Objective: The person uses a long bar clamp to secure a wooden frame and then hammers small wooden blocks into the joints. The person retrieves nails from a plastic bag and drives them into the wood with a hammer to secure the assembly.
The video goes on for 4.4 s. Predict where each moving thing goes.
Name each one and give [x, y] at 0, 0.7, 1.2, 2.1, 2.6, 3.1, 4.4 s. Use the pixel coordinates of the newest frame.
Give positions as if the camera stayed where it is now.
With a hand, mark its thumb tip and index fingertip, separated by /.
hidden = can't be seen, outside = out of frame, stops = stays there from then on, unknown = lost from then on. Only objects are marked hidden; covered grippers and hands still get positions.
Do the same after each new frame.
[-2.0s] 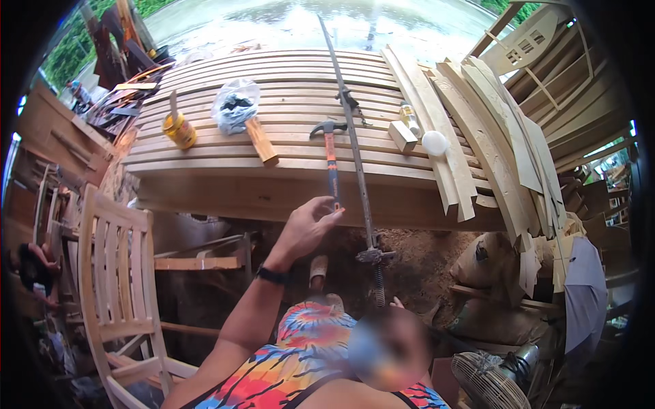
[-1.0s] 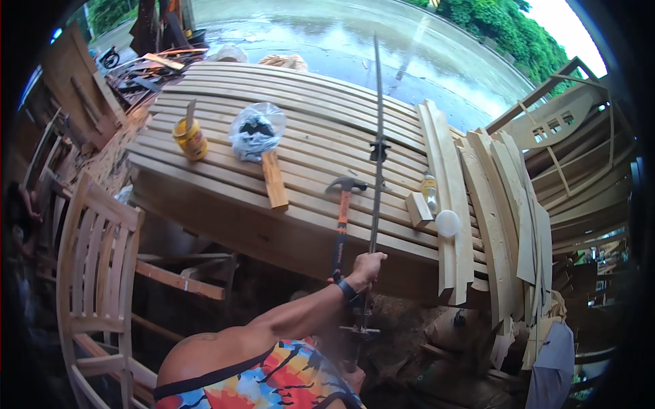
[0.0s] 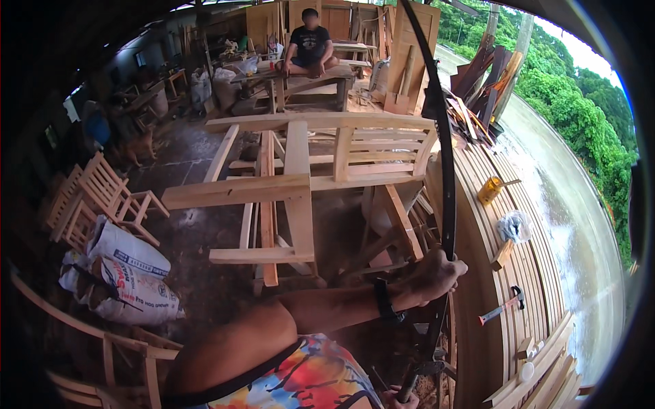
long metal bar clamp: [448, 194] [331, 145] [301, 127] [304, 137] [304, 143] [304, 143] [299, 141]
left hand: [466, 265]/[458, 274] [338, 165]/[338, 177] [311, 152]/[311, 165] [318, 163]/[319, 173] [316, 158]/[317, 167] [317, 158]/[317, 169] [312, 149]/[307, 168]
right hand: [393, 393]/[393, 386] [331, 356]/[336, 356] [316, 344]/[324, 340] [326, 342]/[333, 337] [322, 342]/[329, 333] [320, 343]/[327, 334] [306, 341]/[328, 343]

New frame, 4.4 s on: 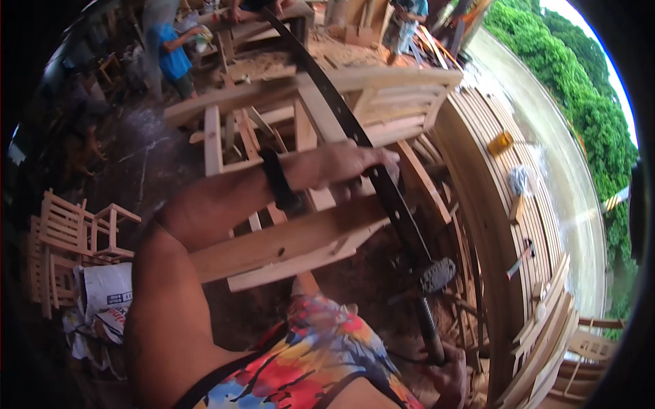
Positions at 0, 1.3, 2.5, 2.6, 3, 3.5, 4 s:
long metal bar clamp: [355, 133] [357, 131] [374, 170] [377, 171] [383, 174] [371, 141] [363, 143]
left hand: [399, 158]/[382, 178] [327, 48]/[329, 58] [313, 44]/[312, 51] [314, 45]/[314, 52] [318, 45]/[319, 52] [330, 49]/[327, 56] [311, 44]/[315, 50]
right hand: [418, 368]/[429, 357] [426, 366]/[432, 353] [374, 387]/[382, 365] outside/[367, 396] [467, 367]/[483, 350] [467, 394]/[496, 374] [457, 400]/[474, 383]

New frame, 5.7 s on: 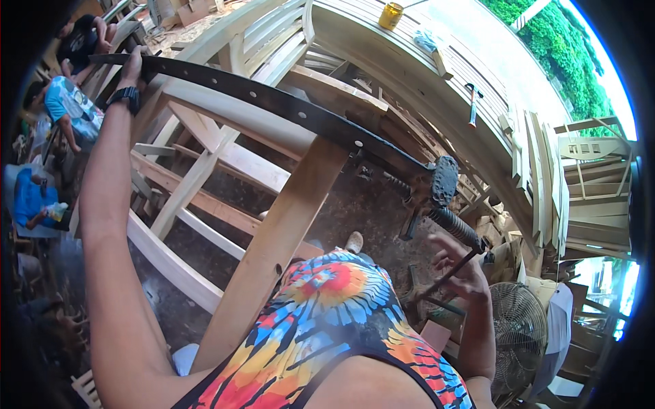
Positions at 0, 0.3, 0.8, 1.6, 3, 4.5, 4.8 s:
long metal bar clamp: [297, 112] [291, 109] [285, 98] [282, 99] [303, 104] [242, 90] [239, 91]
left hand: [146, 44]/[150, 51] [146, 43]/[154, 49] [142, 45]/[148, 52] [143, 37]/[157, 42] [136, 37]/[138, 37] [142, 43]/[153, 46] [143, 46]/[152, 50]
right hand: [438, 282]/[436, 239] [513, 306]/[511, 286] [422, 294]/[412, 268] [530, 227]/[503, 218] [484, 191]/[474, 197] [459, 307]/[451, 276] [493, 300]/[482, 273]

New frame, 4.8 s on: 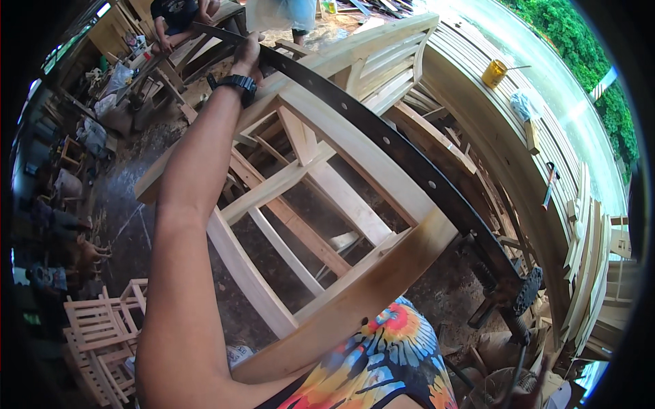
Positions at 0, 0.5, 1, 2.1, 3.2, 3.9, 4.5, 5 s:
long metal bar clamp: [374, 129] [382, 124] [378, 127] [370, 111] [404, 155] [395, 157] [363, 148] [320, 154]
left hand: [263, 34]/[271, 42] [267, 33]/[269, 42] [266, 34]/[267, 42] [270, 36]/[270, 41] [266, 35]/[265, 41] [265, 36]/[266, 42] [264, 36]/[270, 42] [254, 44]/[248, 58]
right hand: [511, 384]/[512, 358] [588, 310]/[591, 292] [534, 287]/[526, 275] [484, 342]/[493, 333] outside/[507, 406] [618, 261]/[606, 275] [594, 239]/[583, 245] [597, 241]/[598, 227]

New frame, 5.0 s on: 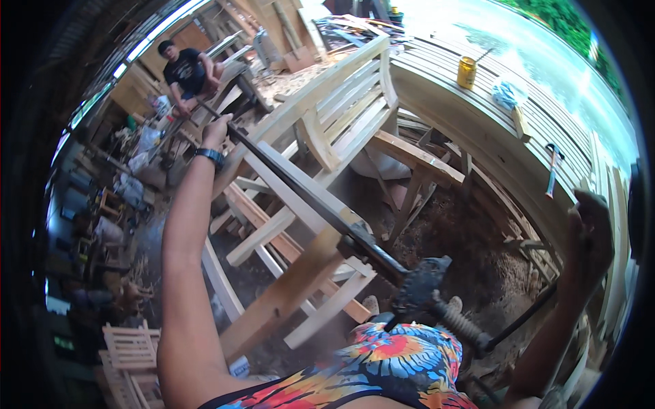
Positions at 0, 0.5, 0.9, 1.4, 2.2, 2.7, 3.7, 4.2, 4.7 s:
long metal bar clamp: [302, 192] [283, 225] [286, 219] [267, 204] [483, 23] stops
small bunch of nails: hidden hidden hidden hidden hidden hidden [515, 84] [524, 88] [523, 96]
left hand: [233, 114]/[232, 125] [250, 157]/[251, 161] [249, 166]/[249, 171] [215, 185]/[204, 177] [423, 116]/[405, 104] [465, 98]/[457, 86] [515, 109]/[508, 107] [524, 90]/[522, 86] [512, 85]/[521, 87]
right hand: [579, 213]/[579, 193] [606, 192]/[594, 191] [568, 191]/[567, 183] [549, 108]/[547, 105] [506, 100]/[502, 97] [504, 99]/[501, 98] [519, 85]/[519, 88] [528, 92]/[528, 97] [531, 95]/[528, 97]

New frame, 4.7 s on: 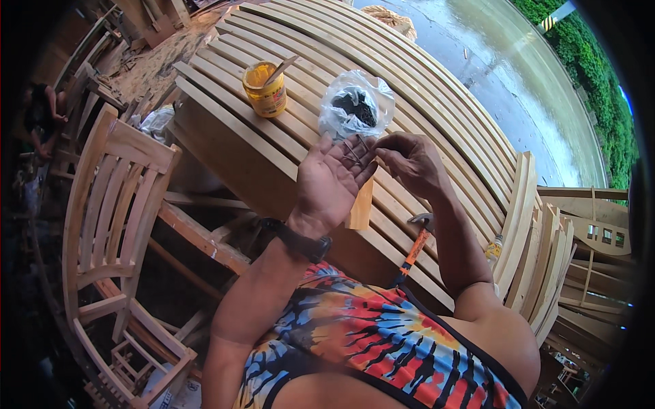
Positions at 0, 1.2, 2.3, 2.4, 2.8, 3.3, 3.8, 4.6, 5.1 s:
small bunch of nails: [355, 158] [364, 148] [371, 136] [372, 134] [375, 130] [373, 128] [382, 163] [353, 155] [335, 175]
left hand: [329, 137]/[360, 132] [356, 134]/[366, 129] [350, 114]/[374, 117] [351, 113]/[376, 116] [356, 111]/[379, 115] [355, 113]/[374, 112] [366, 148]/[383, 145] [329, 138]/[356, 133] [320, 157]/[333, 159]
right hand: [381, 150]/[377, 150] [411, 262]/[416, 258] [410, 262]/[423, 265] [409, 262]/[423, 267] [408, 261]/[415, 265] [408, 260]/[414, 263] [407, 184]/[406, 176] [360, 155]/[362, 153] [359, 114]/[356, 115]

